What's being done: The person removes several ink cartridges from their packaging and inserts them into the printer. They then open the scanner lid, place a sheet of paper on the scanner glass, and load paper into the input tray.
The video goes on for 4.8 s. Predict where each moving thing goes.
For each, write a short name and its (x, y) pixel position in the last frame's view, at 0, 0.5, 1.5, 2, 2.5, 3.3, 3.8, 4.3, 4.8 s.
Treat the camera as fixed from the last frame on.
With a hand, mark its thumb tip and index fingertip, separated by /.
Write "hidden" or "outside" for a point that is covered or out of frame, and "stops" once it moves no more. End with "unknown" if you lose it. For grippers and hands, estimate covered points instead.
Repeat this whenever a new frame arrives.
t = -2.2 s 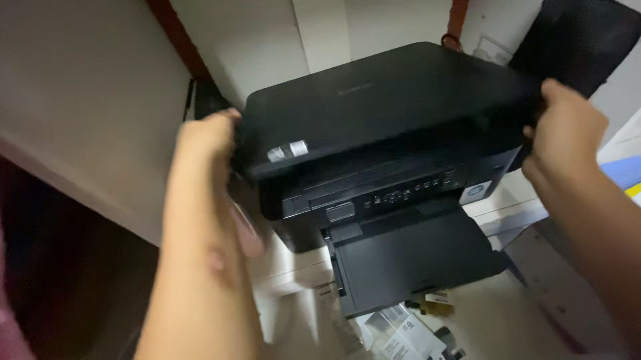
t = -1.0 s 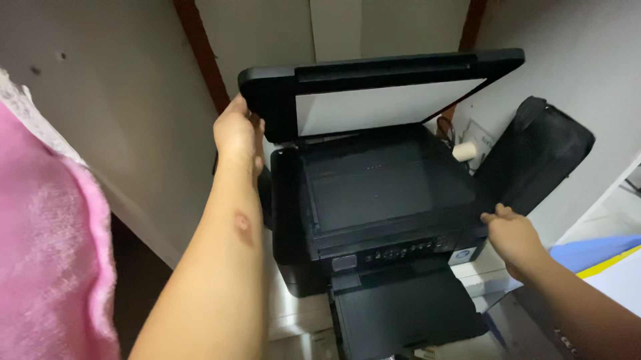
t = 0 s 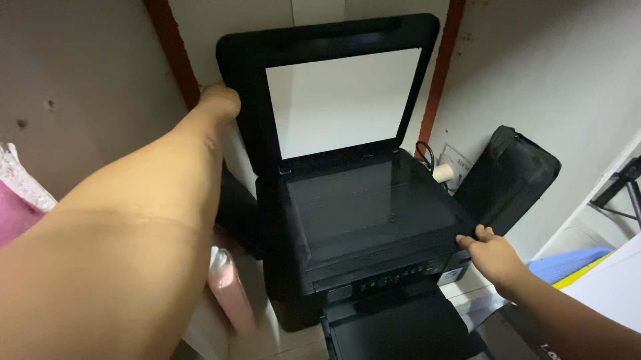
white sheet of paper: (609, 285) (609, 285) (609, 285) (609, 285) outside outside outside outside outside
left hand: (231, 100)/(227, 97) (239, 113)/(229, 102) (311, 262)/(301, 251) (446, 319)/(443, 300) (478, 323)/(473, 302) (460, 324)/(455, 309) (462, 325)/(456, 310) (457, 325)/(452, 312) (458, 326)/(452, 313)
right hand: (460, 237)/(481, 228) (461, 236)/(481, 229) (494, 251)/(504, 237) outside outside outside outside outside outside

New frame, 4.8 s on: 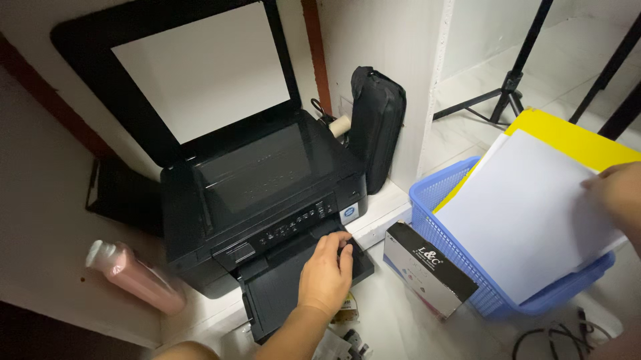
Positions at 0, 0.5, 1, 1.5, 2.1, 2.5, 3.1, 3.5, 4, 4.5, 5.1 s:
white sheet of paper: (526, 218) (535, 155) (381, 177) (280, 175) (264, 174) (269, 171) (264, 174) stops
black paper tray holding white paper: (288, 290) (288, 290) (288, 290) (288, 290) (288, 290) (288, 290) (288, 290) (288, 290) (288, 290) (308, 279) (311, 287)
left hand: (349, 248)/(348, 240) (377, 228)/(381, 236) (298, 220)/(304, 209) (220, 200)/(222, 196) (200, 188)/(194, 184) (269, 203)/(253, 196) (258, 204)/(251, 210) (257, 205)/(250, 210) (265, 193)/(269, 213) (222, 263)/(235, 266) (267, 266)/(256, 274)
right hand: (573, 191)/(593, 184) (583, 170)/(595, 167) (473, 138)/(465, 140) (381, 159)/(380, 152) (377, 187)/(374, 187) (366, 195)/(365, 192) (363, 196)/(362, 194) (364, 197)/(363, 195) (378, 200)/(372, 205) (361, 230)/(368, 236) (361, 239)/(360, 235)

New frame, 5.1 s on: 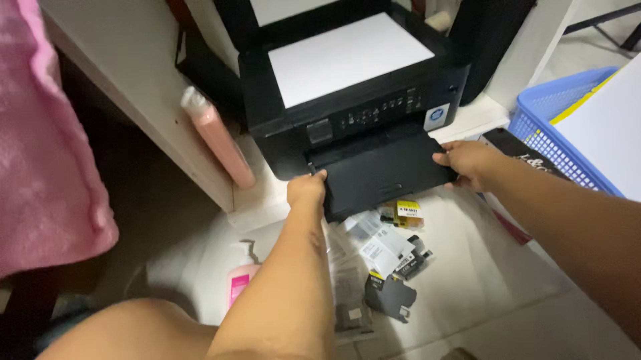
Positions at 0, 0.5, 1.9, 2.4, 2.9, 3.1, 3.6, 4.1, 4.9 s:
black paper tray holding white paper: (383, 175) (381, 179) (416, 255) (423, 148) (432, 116) (425, 122) (417, 137) stops
left hand: (325, 171)/(313, 179) (323, 176)/(313, 187) (347, 204)/(329, 224) (335, 101)/(329, 119) (334, 61)/(334, 80) (329, 65)/(331, 86) (333, 88)/(329, 106) (341, 89)/(321, 88) (339, 83)/(346, 51)
right hand: (433, 154)/(430, 152) (435, 167)/(435, 161) (479, 243)/(483, 229) (483, 173)/(486, 160) (495, 136)/(496, 119) (488, 140)/(479, 131) (464, 135)/(462, 128) (503, 64)/(474, 72) (498, 64)/(478, 76)

